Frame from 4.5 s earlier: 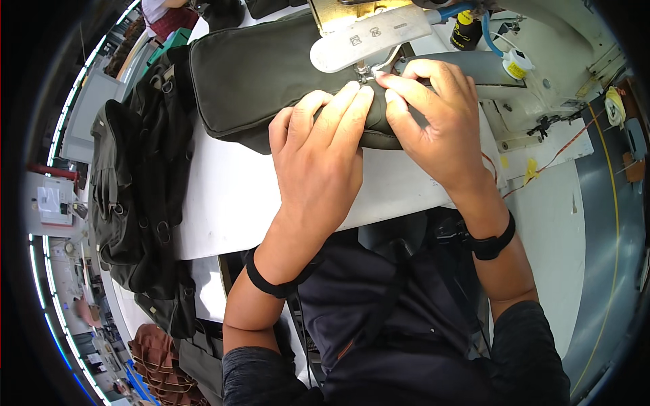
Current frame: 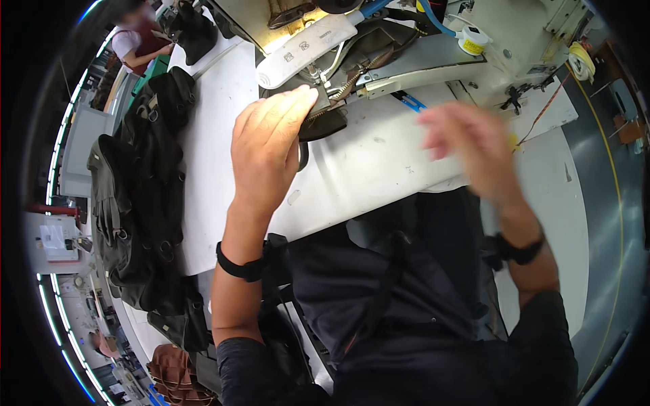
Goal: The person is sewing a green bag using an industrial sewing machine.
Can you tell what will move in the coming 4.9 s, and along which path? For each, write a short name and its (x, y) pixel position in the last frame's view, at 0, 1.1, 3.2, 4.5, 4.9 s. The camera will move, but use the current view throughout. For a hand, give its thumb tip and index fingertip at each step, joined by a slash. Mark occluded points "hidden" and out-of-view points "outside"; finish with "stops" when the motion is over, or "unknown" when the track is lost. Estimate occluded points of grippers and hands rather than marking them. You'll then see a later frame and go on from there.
olive green zippered bag: (340, 76) (311, 77) (286, 63) (206, 151) (218, 179)
left hand: (287, 123)/(314, 96) (312, 116)/(315, 101) (311, 109)/(312, 92) (239, 188)/(238, 155) (282, 211)/(294, 181)
right hand: (437, 114)/(422, 121) (330, 109)/(327, 115) unknown

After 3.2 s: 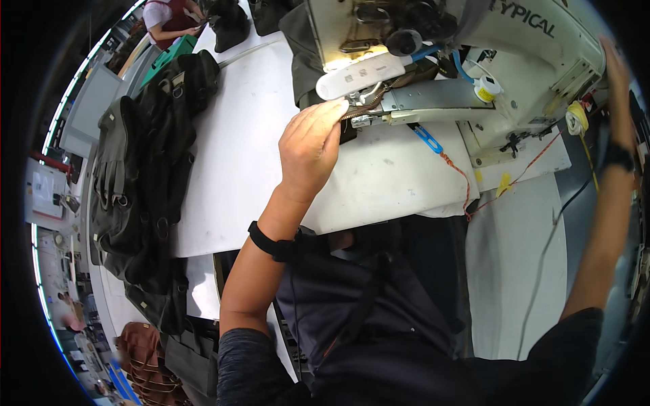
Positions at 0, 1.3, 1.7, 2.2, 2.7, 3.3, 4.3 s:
olive green zippered bag: (325, 76) (231, 139) (242, 167) (240, 168) (239, 168) (238, 173) (208, 173)
blue thread snips: (426, 137) (426, 137) (423, 139) (375, 164) (331, 163) (400, 150) (419, 151)
left hand: (337, 123)/(343, 108) (255, 181)/(261, 149) (294, 209)/(312, 183) (300, 214)/(310, 187) (293, 212)/(311, 189) (298, 209)/(310, 173) (166, 253)/(147, 212)

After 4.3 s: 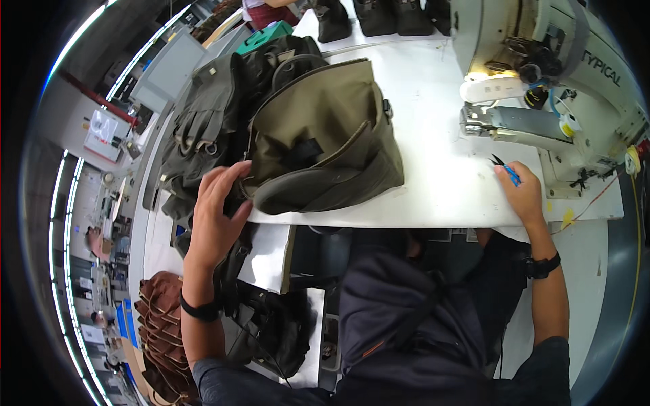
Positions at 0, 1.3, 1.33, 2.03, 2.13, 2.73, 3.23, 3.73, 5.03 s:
olive green zippered bag: (320, 142) (327, 136) (327, 136) (324, 147) (330, 132) (403, 7) outside hidden hidden
blue thread snips: (508, 171) (508, 172) (508, 172) (505, 172) (506, 172) hidden hidden (503, 173) (498, 157)
left hand: (249, 208)/(246, 161) (270, 173)/(272, 132) (270, 171)/(272, 136) (282, 178)/(265, 183) (287, 143)/(268, 158) (400, 9)/(397, 9) (428, 10)/outside (397, 105)/(378, 82) (394, 162)/(362, 138)
right hand: (498, 170)/(507, 173) (501, 170)/(509, 175) (500, 171)/(509, 175) (497, 172)/(507, 177) (497, 172)/(507, 178) (501, 186)/(507, 187) (506, 197)/(511, 193) (493, 176)/(502, 176) (492, 156)/(494, 162)

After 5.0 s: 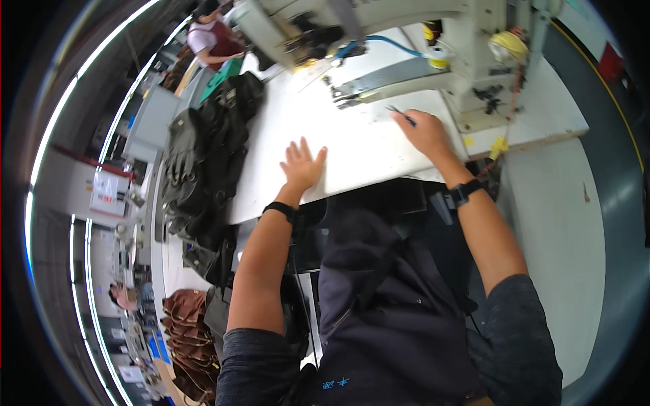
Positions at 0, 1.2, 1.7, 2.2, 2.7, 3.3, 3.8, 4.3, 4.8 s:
olive green zippered bag: (185, 157) (187, 149) (185, 150) (186, 142) (182, 123) (279, 149) (273, 155) (277, 167) (273, 178)
blue thread snips: (404, 117) (415, 122) (417, 121) (415, 123) (414, 121) (414, 121) (413, 120) (376, 128) hidden
left hand: (326, 150)/(300, 140) (175, 169)/(174, 178) (170, 175)/(177, 176) (168, 173)/(173, 174) (152, 119)/(147, 117) (243, 165)/(251, 143) (260, 125)/(263, 102) (264, 139)/(244, 144) (269, 136)/(256, 129)
right hand: (396, 117)/(406, 122) (425, 115)/(428, 114) (428, 115)/(429, 114) (424, 116)/(427, 115) (424, 115)/(428, 115) (423, 115)/(425, 112) (424, 116)/(425, 114) (288, 150)/(304, 125) (291, 132)/(296, 130)

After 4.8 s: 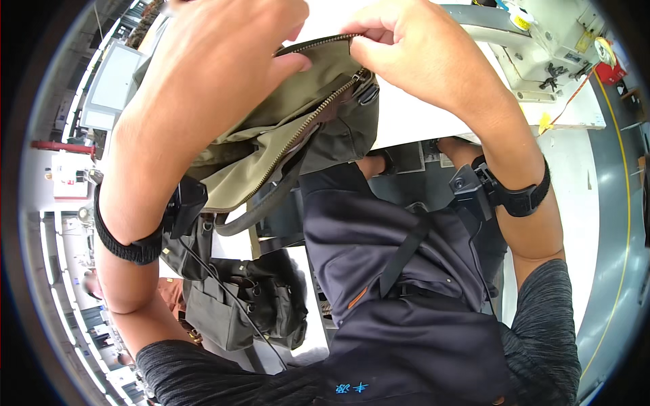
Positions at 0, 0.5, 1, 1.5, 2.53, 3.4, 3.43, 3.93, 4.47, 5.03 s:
olive green zippered bag: (289, 122) (276, 124) (285, 163) (285, 150) (276, 159) (278, 150) (279, 150) (279, 153) stops
left hand: (304, 46)/(281, 31) (317, 36)/(329, 29) (295, 42)/(302, 36) (302, 45)/(314, 27) (281, 54)/(268, 46) (293, 44)/(296, 30) (298, 42)/(301, 29) (307, 48)/(306, 41) (302, 48)/(304, 40) (296, 43)/(302, 33)
right hand: (358, 41)/(360, 42) (353, 29)/(357, 27) (340, 60)/(342, 57) (346, 43)/(344, 42) (325, 33)/(317, 28) (326, 37)/(325, 35) (327, 37)/(325, 35) (338, 40)/(341, 36) (334, 43)/(335, 39) (314, 36)/(310, 26)

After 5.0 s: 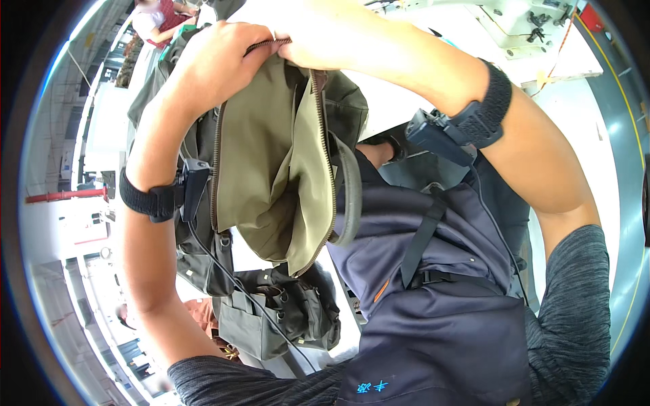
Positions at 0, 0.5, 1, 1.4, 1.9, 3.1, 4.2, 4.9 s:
olive green zippered bag: (279, 157) (229, 130) (266, 83) (281, 90) (272, 75) (293, 15) (288, 23) (287, 35)
left hand: (267, 48)/(272, 37) (170, 77)/(174, 49) (361, 170)/(345, 137) (266, 118)/(302, 89) (275, 92)/(293, 73) outside (304, 20)/(319, 9) (315, 1)/outside
right hand: (283, 37)/(277, 29) (263, 27)/(272, 22) (323, 63)/(312, 44) (367, 88)/(353, 49) (425, 24)/(424, 0) outside outside outside

